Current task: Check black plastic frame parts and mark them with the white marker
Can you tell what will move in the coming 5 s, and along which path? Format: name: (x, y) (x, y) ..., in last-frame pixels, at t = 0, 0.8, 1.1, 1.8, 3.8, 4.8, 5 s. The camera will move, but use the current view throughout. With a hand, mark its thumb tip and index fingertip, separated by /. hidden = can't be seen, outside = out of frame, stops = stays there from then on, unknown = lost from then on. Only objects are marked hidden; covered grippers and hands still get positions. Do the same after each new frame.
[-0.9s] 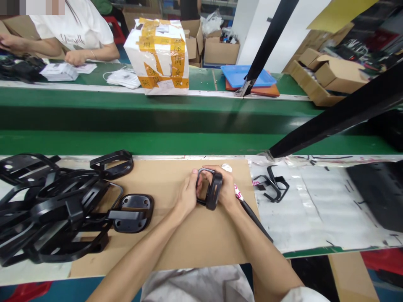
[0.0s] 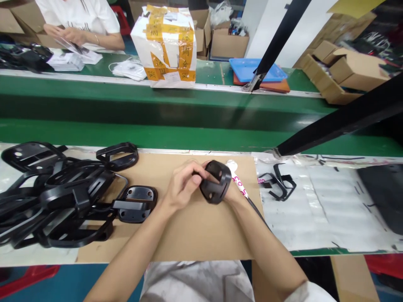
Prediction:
black plastic frame with handle: (215, 182) (221, 196) (196, 186) (199, 172) (203, 177) (202, 171) (200, 172)
white-wrapped hammer with black handle: (246, 194) (246, 194) (246, 194) (230, 207) (226, 194) (231, 202) (227, 203)
left hand: (198, 175)/(204, 179) (221, 207)/(209, 217) (184, 159)/(179, 178) (197, 158)/(192, 172) (194, 151)/(198, 171) (201, 161)/(193, 175) (200, 160)/(193, 175)
right hand: (202, 173)/(201, 172) (200, 181)/(200, 185) (202, 177)/(197, 172) (220, 200)/(227, 188) (211, 197)/(215, 198) (226, 193)/(220, 186) (220, 195)/(216, 189)

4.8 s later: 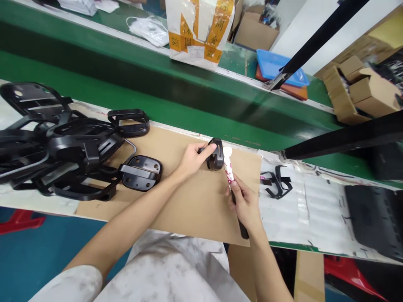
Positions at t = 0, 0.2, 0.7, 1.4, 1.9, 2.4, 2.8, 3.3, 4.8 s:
black plastic frame with handle: (215, 154) (212, 156) (212, 155) (207, 154) (212, 163) (224, 167) (227, 170) (232, 164) hidden
white-wrapped hammer with black handle: (234, 190) (229, 190) (235, 188) (240, 186) (250, 196) stops
left hand: (217, 144)/(204, 157) (216, 144)/(204, 157) (215, 145)/(204, 157) (207, 134)/(194, 150) (206, 143)/(191, 161) (214, 164)/(217, 140) (216, 166)/(224, 146) (225, 154)/(228, 139) outside
right hand: (232, 180)/(224, 174) (225, 182)/(219, 176) (232, 180)/(226, 186) (239, 182)/(235, 175) (218, 167)/(210, 160) (218, 147)/(218, 143) (225, 150)/(221, 146) (232, 146)/(226, 149) (197, 159)/(199, 158)

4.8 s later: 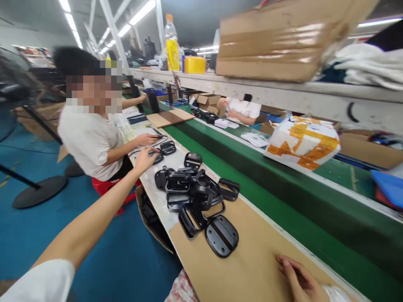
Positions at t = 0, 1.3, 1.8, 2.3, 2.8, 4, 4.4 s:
black plastic frame with handle: (156, 156) hidden hidden (203, 172) (203, 172) hidden hidden
black plastic frame with handle: (229, 189) (296, 260) (292, 260) (292, 245) (293, 254) (324, 296) (326, 298)
black U-shaped plastic strip: hidden outside outside (303, 245) (286, 250) (293, 275) (296, 277)
left hand: (159, 154)/(159, 152) (331, 271)/(318, 274) (320, 257)/(304, 259) (291, 229)/(287, 231) unknown
right hand: (283, 261)/(279, 260) outside unknown

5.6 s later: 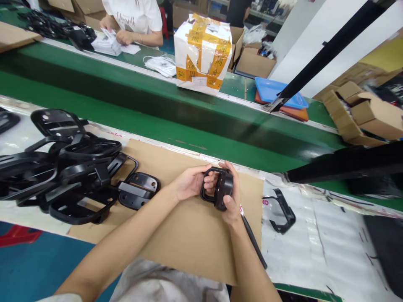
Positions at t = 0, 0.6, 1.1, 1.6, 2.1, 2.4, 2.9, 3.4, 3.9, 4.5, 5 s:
black plastic frame with handle: (219, 187) (227, 186) (240, 185) (232, 186) (211, 183) (202, 171) (206, 175) (208, 175) (206, 176) (207, 181) (210, 174)
white-wrapped hammer with black handle: (246, 224) (246, 224) (246, 224) (246, 224) (246, 224) (246, 224) (221, 226) (226, 220) (218, 223) (237, 211) (226, 202)
black U-shaped plastic strip: (203, 185) (209, 182) (223, 179) (216, 181) (199, 181) hidden hidden hidden hidden hidden (201, 175)
left hand: (213, 165)/(208, 177) (217, 163)/(215, 183) (222, 174)/(222, 186) (220, 169)/(218, 183) (210, 161)/(198, 175) (202, 156)/(192, 168) (207, 163)/(199, 176) (207, 163)/(200, 176) (207, 163)/(199, 175) (203, 156)/(192, 173) (203, 153)/(209, 164)

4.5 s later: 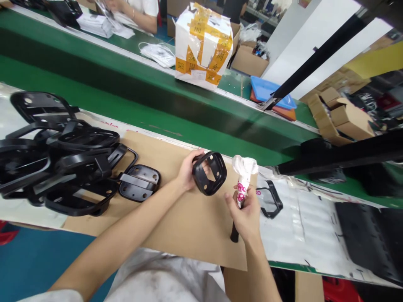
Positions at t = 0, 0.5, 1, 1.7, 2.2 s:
white-wrapped hammer with black handle: (241, 198) (233, 189) (240, 193) (227, 202) (230, 206)
left hand: (206, 149)/(194, 165) (205, 146)/(210, 157) (216, 161)/(207, 172) (213, 158)/(209, 170) (213, 157)/(207, 169)
right hand: (228, 193)/(234, 191) (220, 185)/(221, 186) (236, 178)/(231, 174) (225, 185)/(219, 193) (221, 188)/(217, 194)

